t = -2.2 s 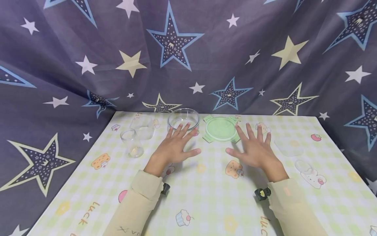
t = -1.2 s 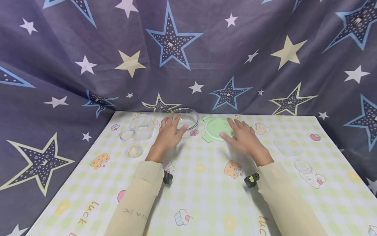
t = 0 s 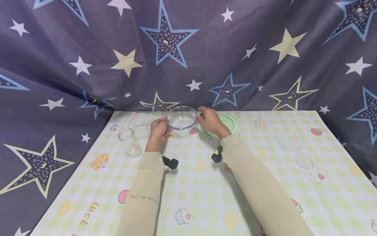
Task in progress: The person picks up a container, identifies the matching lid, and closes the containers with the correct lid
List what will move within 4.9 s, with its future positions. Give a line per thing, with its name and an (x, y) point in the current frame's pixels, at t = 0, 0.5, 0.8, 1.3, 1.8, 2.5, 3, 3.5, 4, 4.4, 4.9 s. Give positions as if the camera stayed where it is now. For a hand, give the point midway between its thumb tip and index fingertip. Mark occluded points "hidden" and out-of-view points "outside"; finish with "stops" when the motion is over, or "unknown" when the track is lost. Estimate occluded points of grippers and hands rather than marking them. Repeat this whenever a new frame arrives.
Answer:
round clear glass container: (182, 121) (182, 121) (182, 121) (182, 121) (182, 123) (183, 126) (185, 130) (187, 134) (191, 138) (195, 142) (204, 146)
left hand: (163, 119) (163, 119) (163, 119) (163, 120) (163, 121) (164, 124) (166, 129) (168, 133) (170, 136) (175, 139) (183, 143)
right hand: (192, 112) (192, 115) (191, 116) (192, 116) (192, 118) (194, 124) (196, 128) (198, 132) (202, 137) (208, 141) (217, 145)

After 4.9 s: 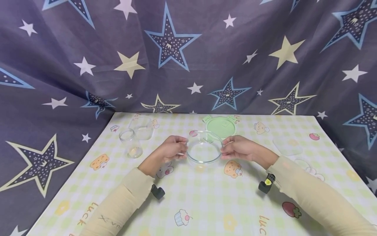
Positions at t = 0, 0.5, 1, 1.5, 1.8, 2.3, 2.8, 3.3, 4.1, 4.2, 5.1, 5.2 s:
round clear glass container: (204, 148) (213, 150) (218, 150) (221, 149) stops
left hand: (183, 144) (191, 146) (197, 146) (200, 145) (200, 144) (201, 144) (196, 134) (198, 129) (202, 124) stops
right hand: (217, 148) (225, 149) (231, 149) (234, 148) (234, 147) (235, 144) (235, 133) (233, 127) stops

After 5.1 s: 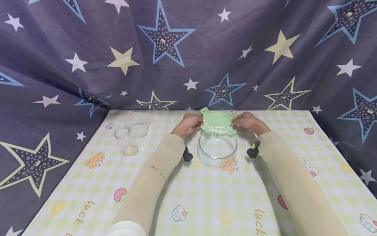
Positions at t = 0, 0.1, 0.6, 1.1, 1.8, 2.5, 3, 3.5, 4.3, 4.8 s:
green round lid with tabs: (217, 122) (217, 121) (217, 122) (216, 121) (217, 112) (216, 107) (216, 107) (217, 112) (218, 122) (217, 122)
left hand: (199, 118) (200, 118) (202, 119) (202, 117) (200, 108) (198, 105) (197, 108) (196, 115) (194, 122) (195, 124)
right hand: (227, 123) (227, 123) (227, 122) (227, 121) (226, 111) (225, 107) (226, 108) (227, 115) (231, 116) (227, 117)

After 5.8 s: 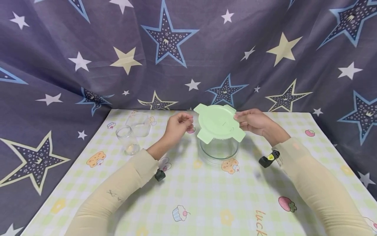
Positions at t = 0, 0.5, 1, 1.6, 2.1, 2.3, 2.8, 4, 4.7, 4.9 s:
green round lid with tabs: (218, 122) (215, 124) (217, 129) (220, 136) (220, 140) stops
left hand: (189, 119) (193, 121) (196, 125) (197, 132) (197, 136) (197, 137) (197, 138) (197, 138) (198, 137) (201, 146)
right hand: (227, 118) (227, 121) (229, 125) (231, 132) (230, 137) (230, 138) (230, 139) (231, 139) (229, 141) (227, 147)

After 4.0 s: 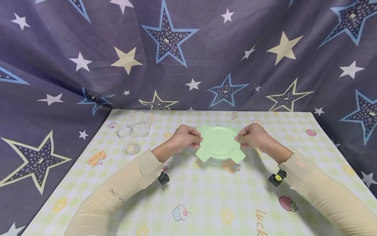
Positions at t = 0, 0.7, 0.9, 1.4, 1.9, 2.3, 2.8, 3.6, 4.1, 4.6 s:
left hand: (197, 138) (199, 137) (202, 145) (201, 154) stops
right hand: (231, 139) (229, 140) (228, 147) (228, 157) stops

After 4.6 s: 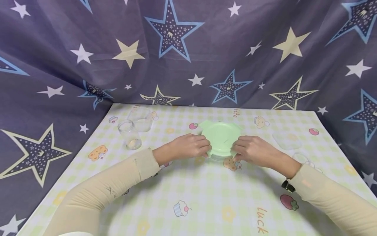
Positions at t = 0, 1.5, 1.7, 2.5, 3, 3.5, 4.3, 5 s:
left hand: (204, 152) (204, 152) (204, 153) (205, 128) stops
right hand: (228, 155) (228, 156) (226, 155) (227, 128) stops

